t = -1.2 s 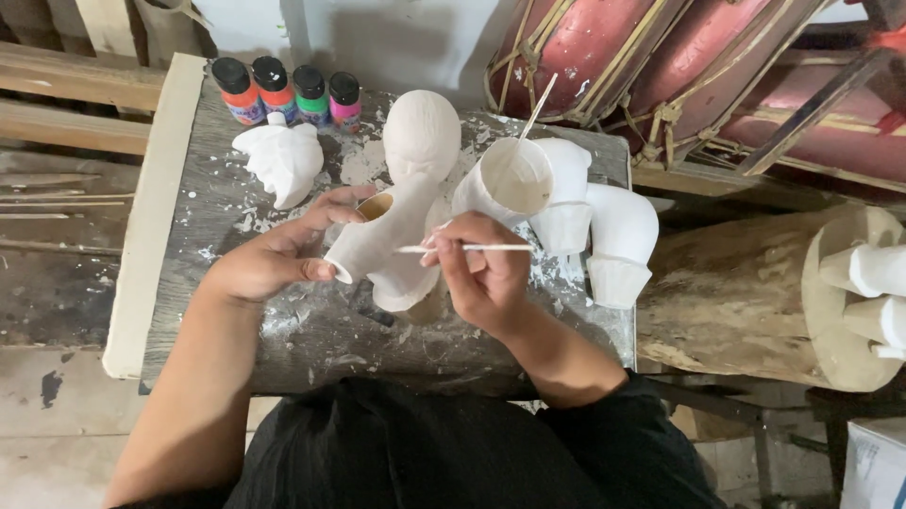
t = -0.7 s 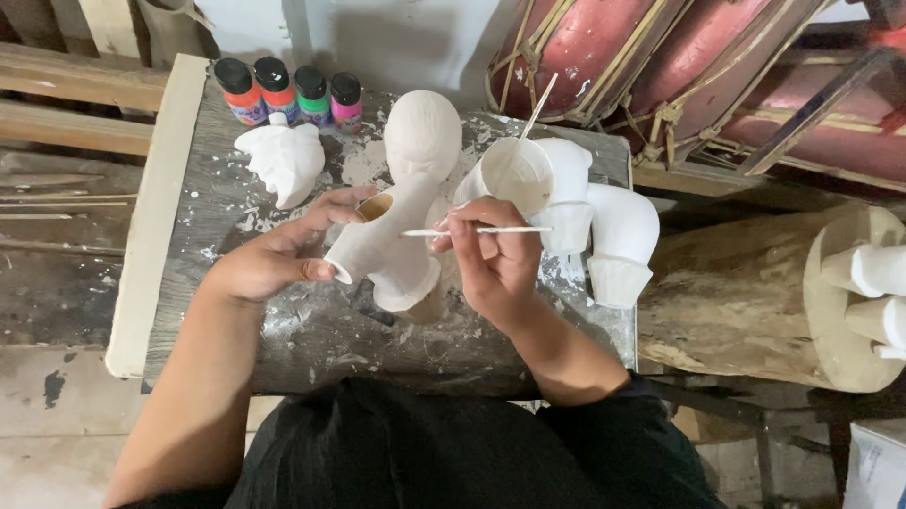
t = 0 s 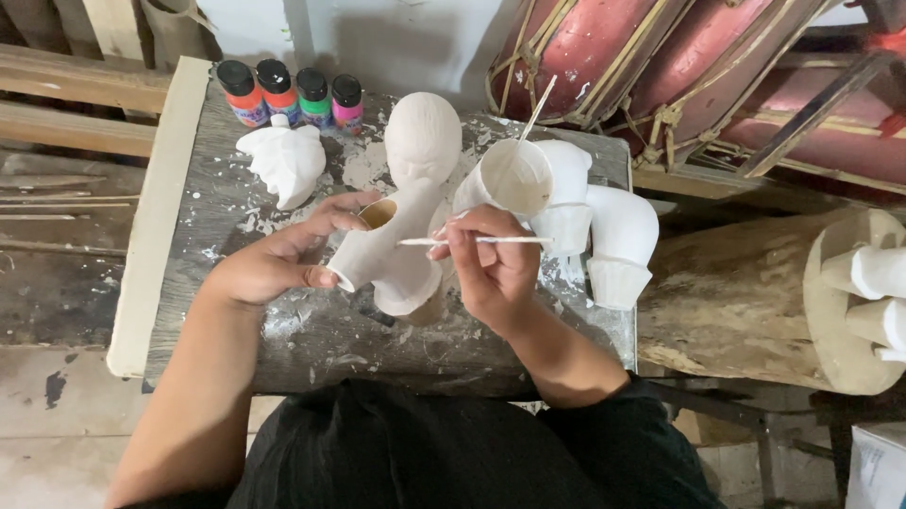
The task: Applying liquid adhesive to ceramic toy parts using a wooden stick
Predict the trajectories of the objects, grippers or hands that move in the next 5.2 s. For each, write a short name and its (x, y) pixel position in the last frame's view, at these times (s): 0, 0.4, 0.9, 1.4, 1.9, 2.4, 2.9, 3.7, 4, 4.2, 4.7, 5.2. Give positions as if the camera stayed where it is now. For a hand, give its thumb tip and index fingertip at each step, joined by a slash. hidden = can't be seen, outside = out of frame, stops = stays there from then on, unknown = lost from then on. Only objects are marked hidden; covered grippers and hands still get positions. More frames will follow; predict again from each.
white hollow doll torso: (391, 246) (391, 245) (404, 256) (417, 247) (432, 260) (429, 256) (429, 269) (460, 291) (448, 282) (440, 269) stops
thin white-coated wooden stick: (476, 240) (480, 214) (580, 153) (537, 158) (540, 166) (523, 175) (540, 172) (540, 169) (536, 170) (521, 172) (515, 174) (529, 164)
left hand: (339, 280)/(366, 238) (340, 280)/(365, 236) (361, 294)/(387, 245) (379, 289)/(405, 240) (401, 312)/(421, 261) (396, 309)/(413, 260) (391, 335)/(412, 277) (426, 345)/(460, 297) (416, 345)/(444, 290) (406, 329)/(433, 275) (398, 330)/(432, 277) (396, 326)/(429, 279)
right hand: (449, 232)/(450, 232) (475, 203)/(478, 189) (577, 136)/(588, 120) (525, 165)/(529, 171) (526, 171)/(523, 168) (509, 185)/(511, 183) (528, 183)/(525, 179) (539, 169)/(522, 173) (534, 174)/(518, 183) (515, 174)/(497, 169) (515, 179)/(496, 173) (523, 169)/(510, 174)

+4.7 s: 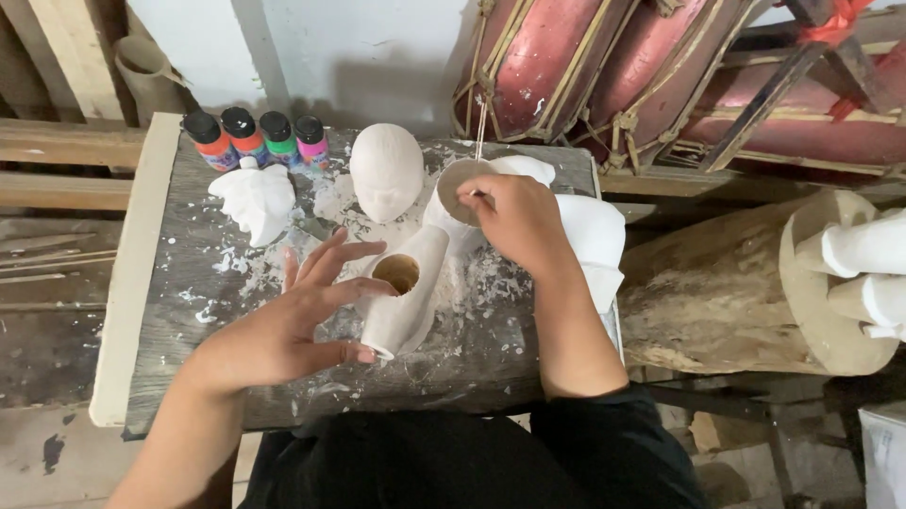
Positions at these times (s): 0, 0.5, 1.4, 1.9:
white hollow doll torso: (403, 293) (402, 293) (396, 275) (410, 279)
left hand: (366, 355)/(396, 300) (364, 352)/(394, 302) (364, 314)/(389, 272) (368, 300)/(397, 262)
right hand: (475, 199)/(456, 195) (481, 189)/(471, 195) (462, 190)/(453, 191) (465, 183)/(464, 184)

